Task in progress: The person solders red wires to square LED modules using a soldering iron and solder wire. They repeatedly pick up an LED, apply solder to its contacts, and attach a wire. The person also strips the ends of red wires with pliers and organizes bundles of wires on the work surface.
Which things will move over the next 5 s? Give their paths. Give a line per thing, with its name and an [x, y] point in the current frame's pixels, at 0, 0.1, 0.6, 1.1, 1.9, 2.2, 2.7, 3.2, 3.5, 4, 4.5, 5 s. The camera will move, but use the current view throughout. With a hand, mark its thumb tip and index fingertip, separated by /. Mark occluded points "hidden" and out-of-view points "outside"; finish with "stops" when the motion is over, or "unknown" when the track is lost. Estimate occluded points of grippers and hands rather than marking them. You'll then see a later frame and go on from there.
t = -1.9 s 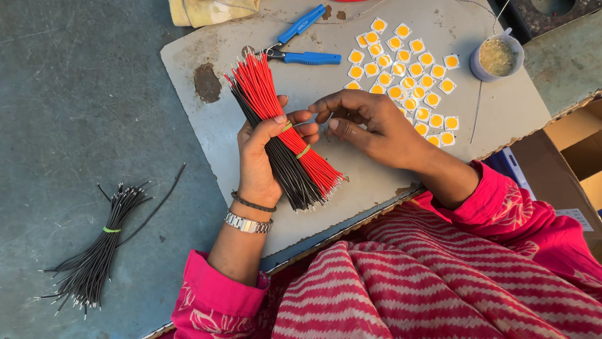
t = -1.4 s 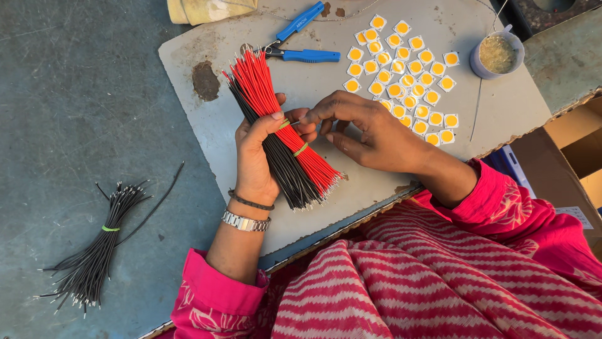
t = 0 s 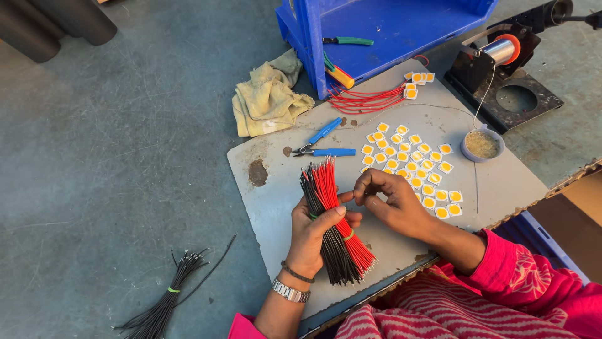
banded bundle of red and black wires: [335, 224] [334, 225] [317, 235] [344, 254] [330, 227] [336, 237] [337, 238] [336, 236] [338, 237] [333, 238] stops
left hand: [340, 209]/[337, 190] [337, 209]/[336, 188] [304, 212]/[327, 178] [314, 210]/[336, 190] [324, 206]/[336, 189] [330, 216]/[338, 199] [335, 220]/[335, 207] [342, 223]/[333, 204] [344, 225]/[335, 206] [338, 222]/[331, 202] stops
right hand: [367, 199]/[361, 197] [366, 201]/[358, 195] [359, 211]/[351, 186] [339, 243]/[323, 249] [337, 214]/[344, 220] [339, 214]/[340, 212] [341, 209]/[337, 210] [339, 212]/[338, 207] [338, 212]/[334, 202] [339, 207]/[335, 211] [340, 204]/[337, 212] [342, 203]/[336, 211]

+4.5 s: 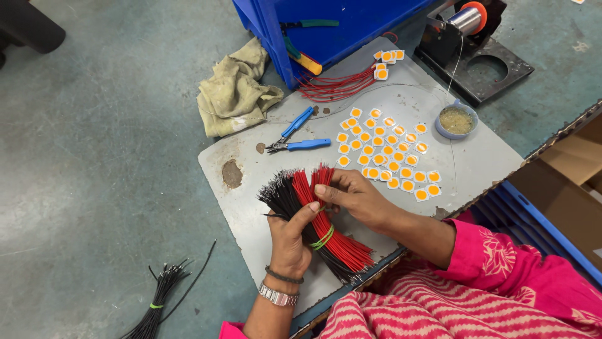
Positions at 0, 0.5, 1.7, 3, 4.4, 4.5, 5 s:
banded bundle of red and black wires: [315, 224] [315, 224] [316, 233] [309, 224] [369, 264] [333, 300] [143, 212]
small bunch of red wires: hidden hidden hidden [325, 184] [442, 166] [514, 118] [401, 227]
left hand: [316, 206]/[305, 184] [316, 205]/[308, 185] [307, 214]/[311, 197] [309, 199]/[299, 188] [389, 255]/[368, 232] [360, 286]/[336, 255] [161, 184]/[123, 172]
right hand: [319, 188]/[318, 197] [321, 187]/[317, 196] [321, 201]/[313, 205] [323, 188]/[318, 193] [477, 89]/[478, 91] [551, 58]/[553, 63] [411, 173]/[403, 186]

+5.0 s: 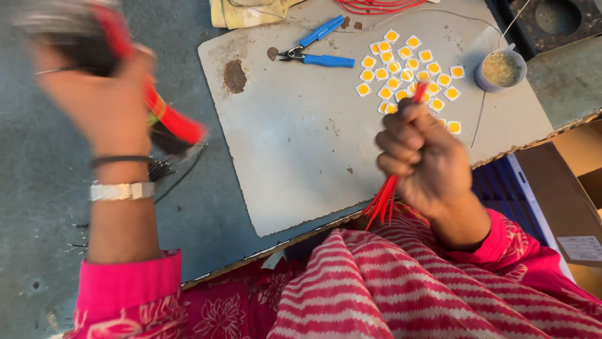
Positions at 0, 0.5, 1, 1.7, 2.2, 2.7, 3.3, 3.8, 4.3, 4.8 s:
banded bundle of red and black wires: [127, 80] [187, 131] stops
small bunch of red wires: [397, 160] [327, 159] [319, 180] [347, 166] [349, 154] [295, 197] [295, 139] [305, 137] [313, 138] [316, 158]
small bunch of red wires: hidden hidden hidden hidden hidden hidden hidden hidden [299, 136] [177, 132]
left hand: [150, 55]/[106, 26] [325, 183]/[327, 169] [317, 198]/[323, 189] [352, 172]/[354, 172] [343, 167]/[340, 158] [298, 202]/[291, 188] [295, 148]/[297, 141] [303, 148]/[303, 148] [306, 146]/[301, 156] [190, 150]/[190, 157]
right hand: [426, 106]/[414, 116] [333, 158]/[314, 171] [322, 184]/[314, 148] [348, 162]/[341, 142] [364, 158]/[350, 108] [314, 208]/[288, 195] [300, 137]/[278, 137] [309, 137]/[288, 140] [315, 130]/[294, 136] [349, 119]/[319, 118]

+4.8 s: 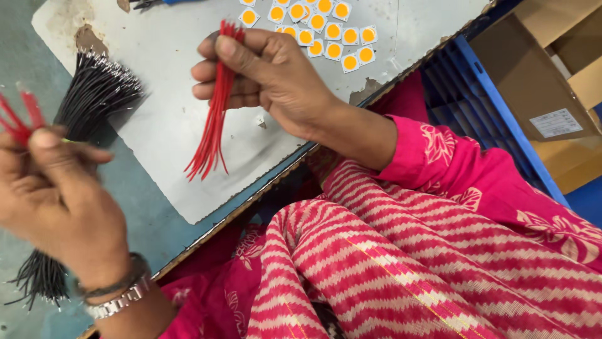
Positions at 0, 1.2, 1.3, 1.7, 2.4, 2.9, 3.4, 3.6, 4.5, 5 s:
small bunch of red wires: [217, 104] [189, 25] [182, 28] [175, 36] [185, 38] [189, 40] [210, 48] [207, 49] [203, 53] [207, 47]
small bunch of red wires: [24, 122] [112, 172] stops
left hand: [62, 138]/[72, 146] [190, 63]/[187, 53] [183, 75]/[183, 59] [180, 53]/[172, 38] [201, 21]/[209, 29] [190, 44]/[200, 53] [199, 53]/[216, 56] [198, 55]/[210, 47] [196, 54]/[206, 54] [199, 55]/[213, 53]
right hand: [231, 44]/[206, 53] [201, 0]/[186, 31] [182, 12]/[171, 40] [193, 15]/[197, 30] outside/[228, 13] [232, 13]/[200, 12] [224, 43]/[212, 44] [221, 45]/[209, 43] [225, 36]/[224, 40] [221, 46]/outside

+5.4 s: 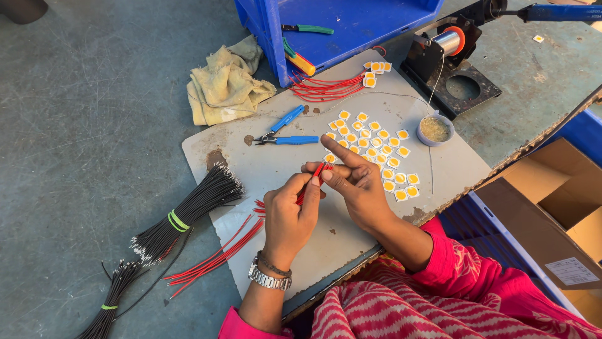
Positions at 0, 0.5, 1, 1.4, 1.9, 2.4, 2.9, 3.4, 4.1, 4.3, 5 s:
left hand: [316, 179]/[318, 180] [319, 178]/[319, 178] [322, 180]/[322, 183] [318, 176]/[322, 182] [319, 180]/[322, 189] [320, 182]/[324, 193] [322, 182]/[325, 194] [318, 178]/[325, 176] stops
right hand: [324, 175]/[326, 139] [325, 173]/[322, 146] [326, 173]/[323, 146] [324, 175]/[324, 140] [324, 177]/[320, 146] [324, 178]/[320, 151] [325, 176]/[319, 165] [325, 173]/[316, 165] [326, 173]/[324, 175] [328, 171]/[326, 174] [326, 173]/[320, 172]

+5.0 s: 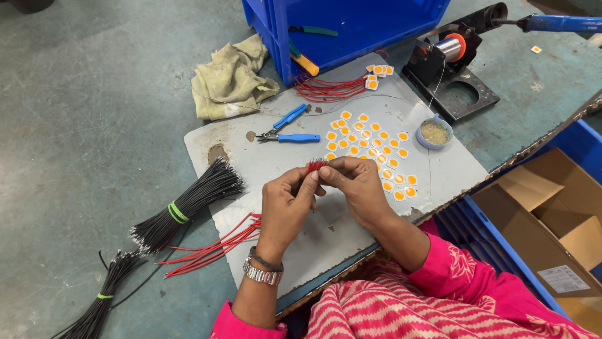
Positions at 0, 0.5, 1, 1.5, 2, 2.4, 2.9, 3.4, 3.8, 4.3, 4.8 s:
small bunch of red wires: [314, 169] [272, 159] [292, 166] [312, 182] [316, 186] [316, 186] [313, 185] [314, 187] [314, 188] [351, 223] [383, 219]
blue-handled wire cutters: [287, 130] [287, 130] [280, 131] [350, 102] [375, 200] [369, 199] [367, 197] [368, 197] [369, 196] [424, 225] [442, 244]
left hand: [316, 174]/[323, 172] [268, 167]/[276, 180] [293, 167]/[289, 183] [318, 180]/[317, 192] [322, 185]/[322, 191] [322, 183]/[320, 192] [320, 182]/[320, 188] [321, 183]/[320, 189] [320, 184]/[319, 189] [385, 214]/[379, 216] [419, 217]/[411, 220]
right hand: [326, 171]/[320, 171] [336, 165]/[328, 160] [294, 154]/[265, 119] [356, 123]/[329, 93] [380, 210]/[356, 199] [376, 205]/[353, 198] [374, 204]/[351, 197] [372, 207]/[351, 198] [371, 207]/[350, 198] [424, 240]/[396, 223] [441, 255]/[416, 243]

